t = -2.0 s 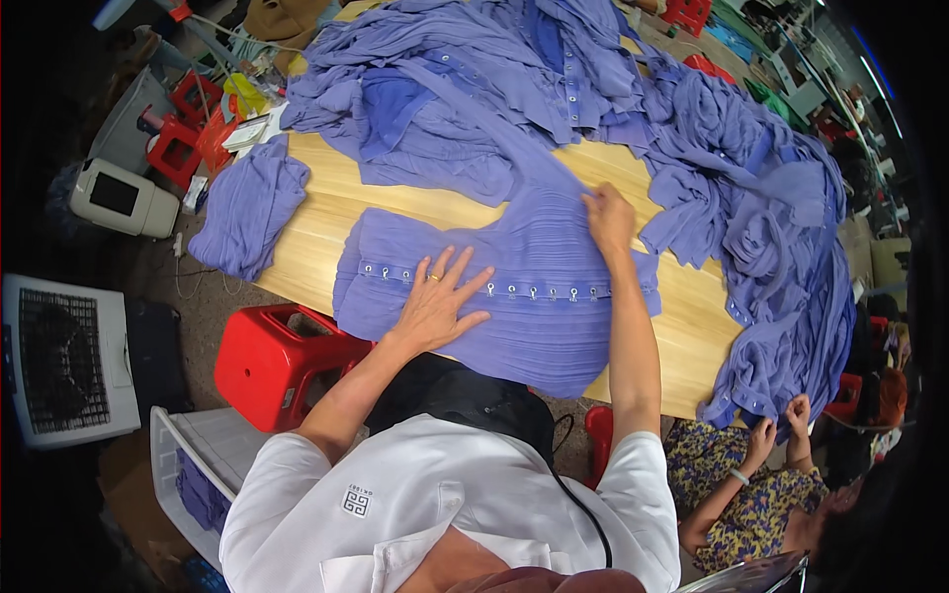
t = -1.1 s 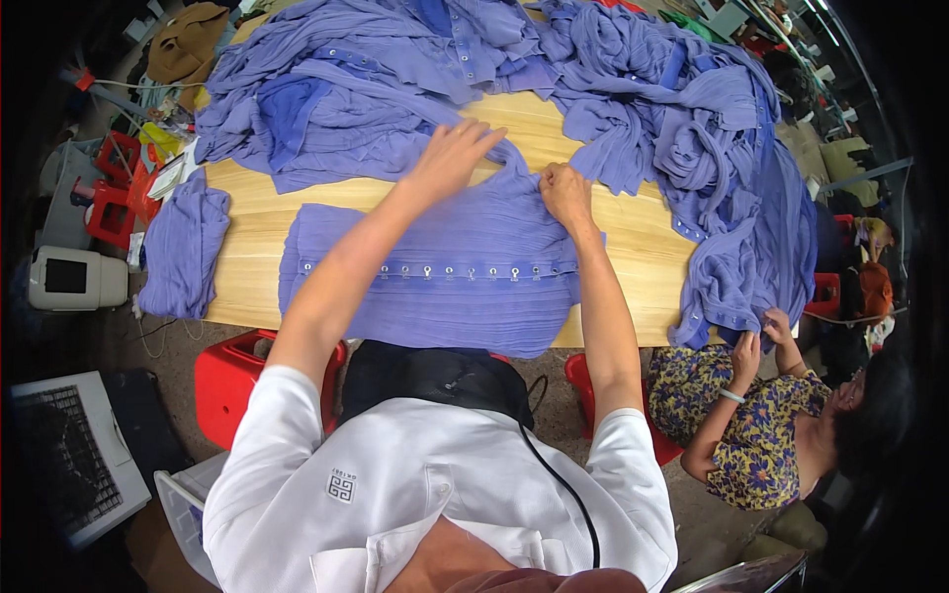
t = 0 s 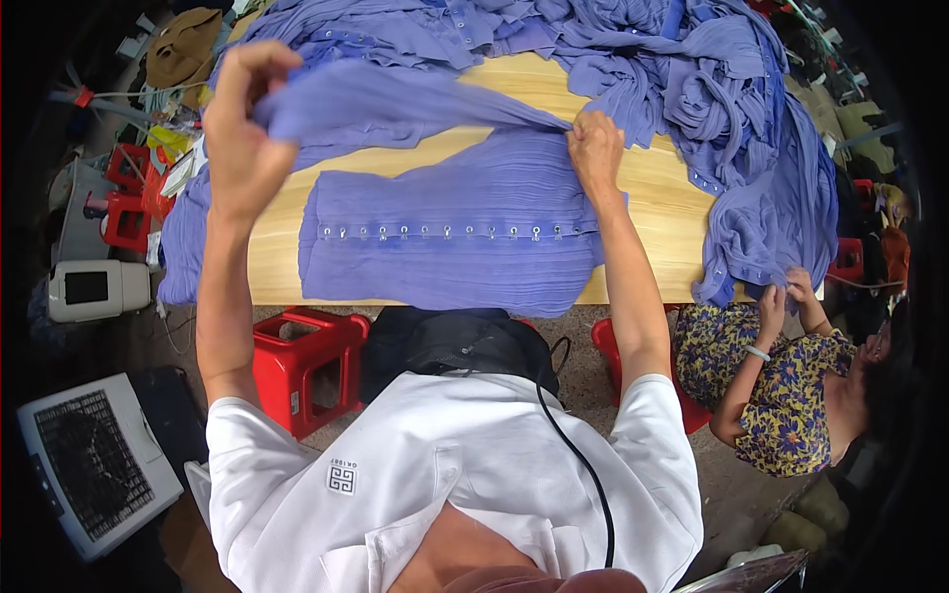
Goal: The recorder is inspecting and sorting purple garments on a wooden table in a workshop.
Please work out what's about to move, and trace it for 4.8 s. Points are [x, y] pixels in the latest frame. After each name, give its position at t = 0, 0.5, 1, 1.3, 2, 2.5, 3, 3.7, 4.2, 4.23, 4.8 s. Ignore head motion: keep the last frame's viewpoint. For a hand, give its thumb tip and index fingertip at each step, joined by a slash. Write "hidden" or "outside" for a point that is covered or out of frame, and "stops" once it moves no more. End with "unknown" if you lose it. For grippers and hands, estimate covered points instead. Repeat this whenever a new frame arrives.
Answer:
purple pleated shirt: [452, 233] [463, 234] [455, 235] [453, 230] [456, 229] [456, 230] [452, 211] [449, 213] [453, 205] [451, 205] [467, 194]
left hand: [303, 98]/[290, 65] [354, 266]/[373, 234] [357, 238]/[363, 191] [361, 226]/[352, 201] [360, 204]/[348, 204] [385, 220]/[381, 179] [383, 213]/[373, 171] [362, 231]/[360, 215] [375, 216]/[372, 172] [373, 217]/[370, 173] [359, 207]/[354, 169]
right hand: [574, 131]/[576, 130] [552, 190]/[530, 163] [563, 190]/[563, 176] [561, 193]/[544, 174] [575, 177]/[574, 182] [537, 208]/[543, 184] [536, 175]/[538, 159] [551, 211]/[535, 179] [505, 202]/[506, 161] [513, 205]/[518, 165] [504, 309]/[512, 297]

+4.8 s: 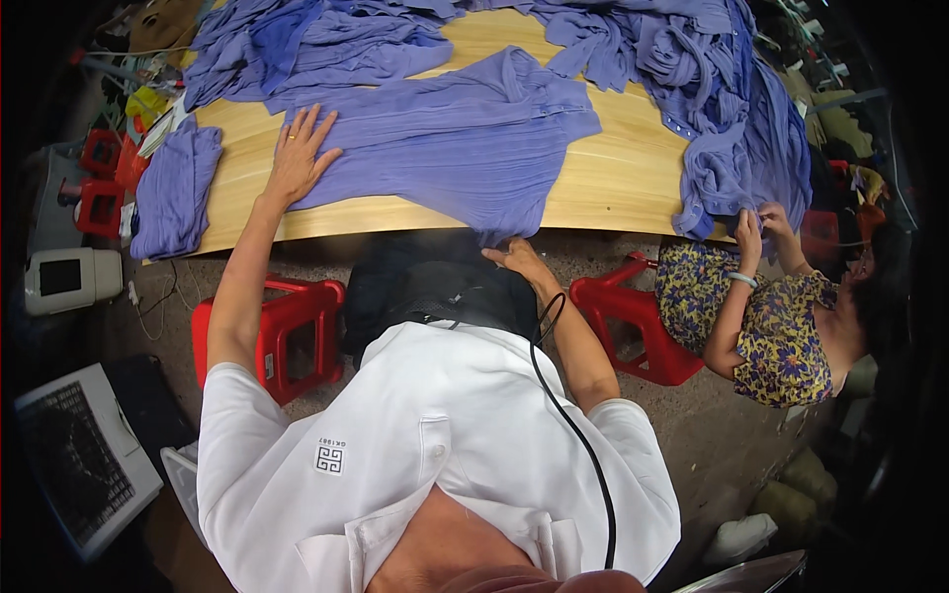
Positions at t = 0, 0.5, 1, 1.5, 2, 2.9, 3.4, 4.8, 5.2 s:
purple pleated shirt: [442, 142] [420, 131] [420, 132] [430, 131] [428, 123] [413, 124] [417, 137] [417, 131] [407, 146]
left hand: [335, 150]/[332, 112] [499, 275]/[501, 243] [376, 248]/[394, 244] [309, 180]/[319, 168] [302, 128]/[310, 118] [310, 145]/[295, 132] [315, 213]/[320, 203] [311, 151]/[292, 162] [284, 175]/[277, 180]
right hand: [482, 254]/[489, 244] [484, 193]/[473, 182] [525, 144]/[527, 126] [491, 156]/[509, 138] [531, 149]/[532, 134] [539, 132]/[535, 117] [544, 125]/[533, 113] [463, 135]/[484, 95] [371, 159]/[374, 119]

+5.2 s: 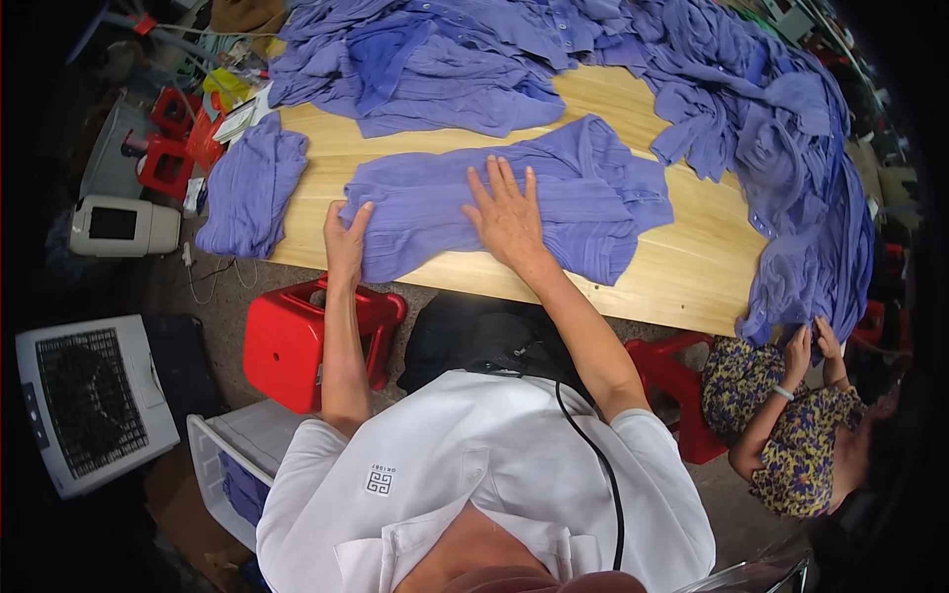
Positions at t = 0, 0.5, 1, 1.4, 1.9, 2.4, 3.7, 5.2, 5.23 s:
purple pleated shirt: [504, 202] [590, 188] [592, 198] [579, 192] [483, 205] [208, 186] [202, 235] [242, 188] [245, 184]
left hand: [372, 203]/[364, 206] [582, 187]/[572, 150] [592, 243]/[593, 189] [489, 197]/[487, 185] [448, 195]/[466, 174] [221, 170]/[240, 130] [261, 226]/[252, 229] [271, 177]/[236, 155] [272, 178]/[236, 154]
right hand: [466, 207]/[475, 166] [593, 174]/[558, 151] [669, 176]/[640, 154] [555, 187]/[571, 154] [511, 191]/[507, 175] [239, 145]/[232, 125] [241, 226]/[223, 192] [410, 218]/[400, 172] [436, 208]/[432, 162]

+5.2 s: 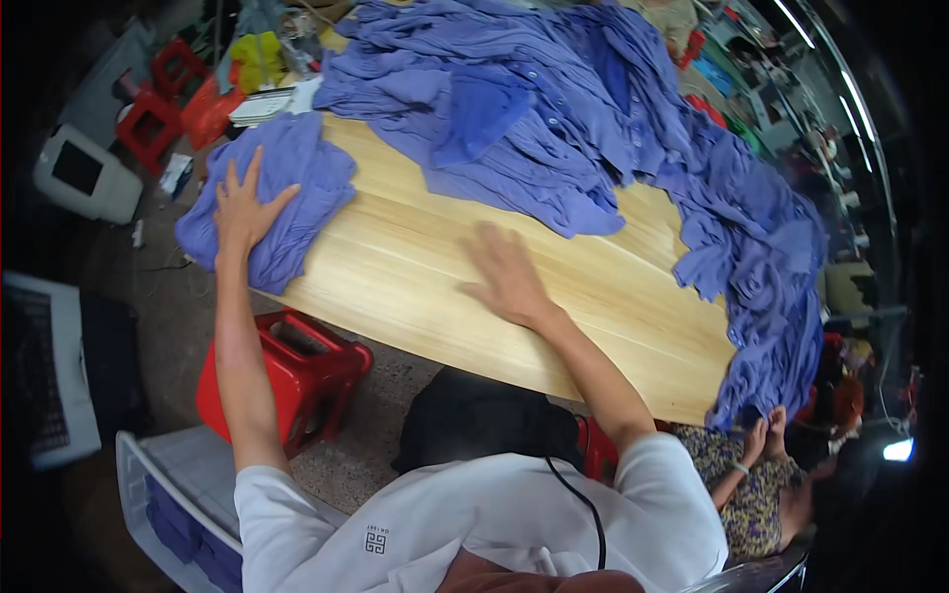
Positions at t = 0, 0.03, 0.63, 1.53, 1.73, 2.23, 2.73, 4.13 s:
purple shirt with blue lining: [486, 126] [486, 126] [506, 128] [542, 232] [544, 255] [569, 318] [586, 320] [581, 342]
left hand: [299, 187]/[264, 143] [300, 188]/[265, 142] [459, 168]/[447, 120] [592, 382]/[608, 367] [537, 392]/[548, 381] [506, 385]/[520, 371] [536, 361]/[542, 358] [453, 400]/[472, 387]
right hand: [456, 288]/[459, 236] [484, 284]/[492, 236] [545, 168]/[552, 147] [595, 304]/[604, 305] [601, 356]/[609, 351] [645, 390]/[652, 381] [658, 360]/[660, 348] [664, 408]/[668, 418]

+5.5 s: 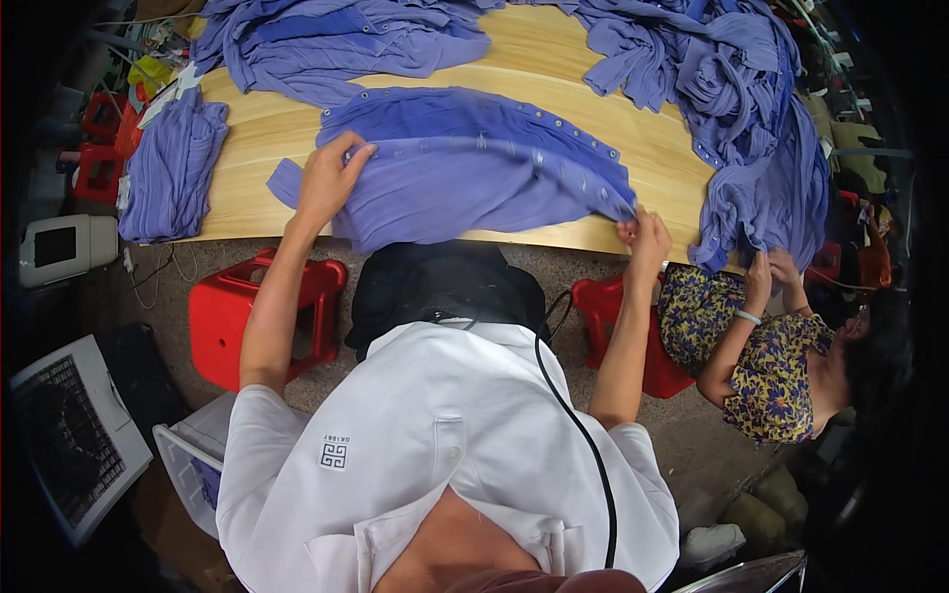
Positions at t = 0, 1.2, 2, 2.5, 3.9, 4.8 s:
purple shirt with blue lining: [467, 166] [463, 140] [465, 142] [473, 141] [470, 152] [462, 151]
left hand: [374, 154]/[365, 157] [363, 158]/[351, 162] [354, 144]/[347, 140] [326, 141]/[322, 134] [486, 120]/[493, 77] [371, 139]/[376, 131]
right hand: [634, 208]/[629, 214] [641, 180]/[637, 185] [629, 173]/[632, 177] [662, 179]/[667, 182] [599, 144]/[598, 132] [629, 157]/[626, 152]

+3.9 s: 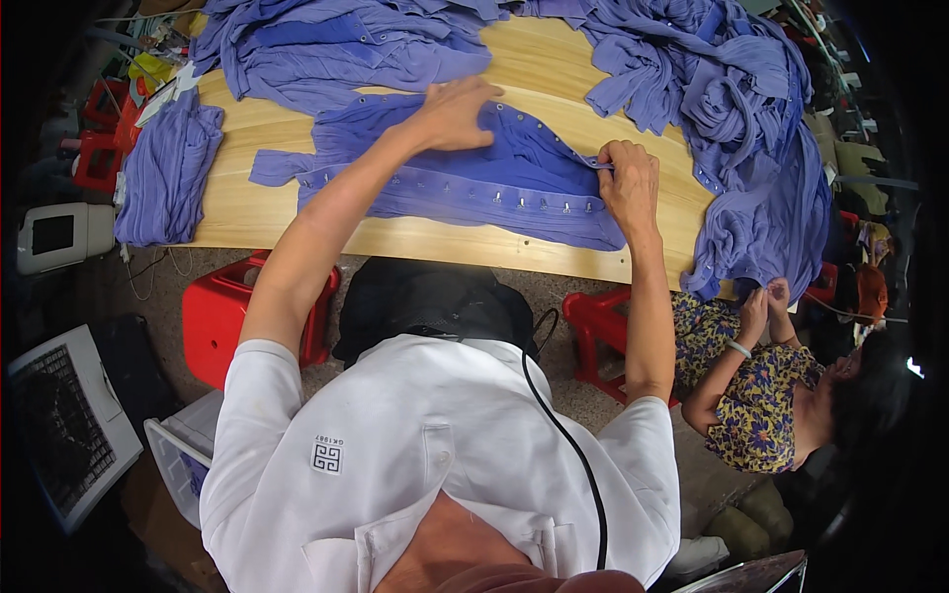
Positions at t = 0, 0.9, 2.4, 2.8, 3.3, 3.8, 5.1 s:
purple shirt with blue lining: [467, 170] [459, 170] [478, 168] [438, 167] [450, 150] [464, 154] [449, 154]
left hand: [486, 139]/[496, 92] [367, 152]/[372, 144] [436, 207]/[429, 151] [377, 170]/[375, 141] [289, 202]/[286, 188] [411, 399]/[419, 384] [339, 158]/[338, 146]
right hand: [601, 170]/[601, 158] [631, 183]/[628, 179] [576, 28]/[589, 31] [457, 233]/[449, 164] [391, 171]/[387, 150] [389, 156]/[392, 117] [578, 142]/[577, 133]

